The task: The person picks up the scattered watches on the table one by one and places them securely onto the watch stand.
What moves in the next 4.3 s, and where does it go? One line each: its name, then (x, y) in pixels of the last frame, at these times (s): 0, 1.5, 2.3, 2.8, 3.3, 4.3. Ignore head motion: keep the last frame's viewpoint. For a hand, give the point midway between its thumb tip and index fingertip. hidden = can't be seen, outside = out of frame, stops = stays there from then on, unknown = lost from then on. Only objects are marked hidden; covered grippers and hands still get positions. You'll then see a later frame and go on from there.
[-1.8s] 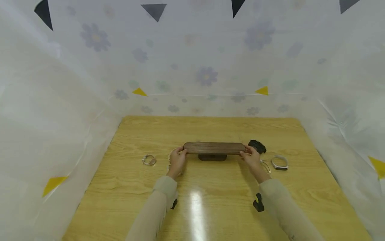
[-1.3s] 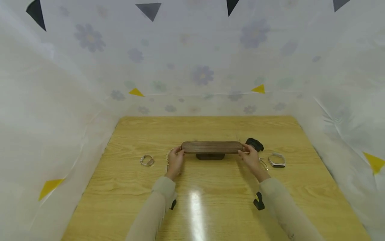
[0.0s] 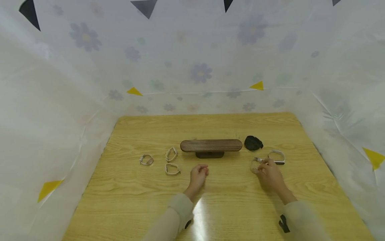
round watch with white strap: (257, 165) (222, 169) (221, 165) (226, 163) (245, 160) (242, 146)
left hand: (209, 168) (221, 170) (221, 167) (219, 161) (201, 149) (196, 146)
right hand: (259, 171) (225, 166) (223, 166) (227, 164) (246, 161) (244, 147)

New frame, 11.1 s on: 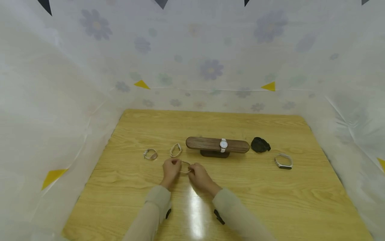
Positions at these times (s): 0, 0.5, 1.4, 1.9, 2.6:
faceted watch with beige strap: (185, 167) (196, 162) (205, 160) (204, 160) (184, 155)
left hand: (181, 161) (195, 157) (208, 161) (206, 161) (188, 157)
right hand: (190, 172) (202, 165) (209, 159) (210, 158) (236, 150)

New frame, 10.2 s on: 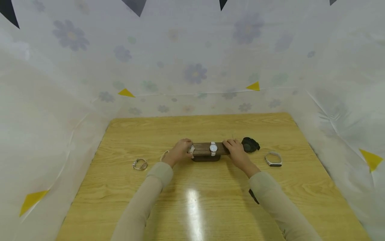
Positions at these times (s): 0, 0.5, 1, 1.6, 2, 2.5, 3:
faceted watch with beige strap: (192, 149) (194, 149) (197, 149) (201, 149) stops
left hand: (195, 152) (198, 151) (201, 152) (205, 151) (206, 152) (207, 151) (206, 149)

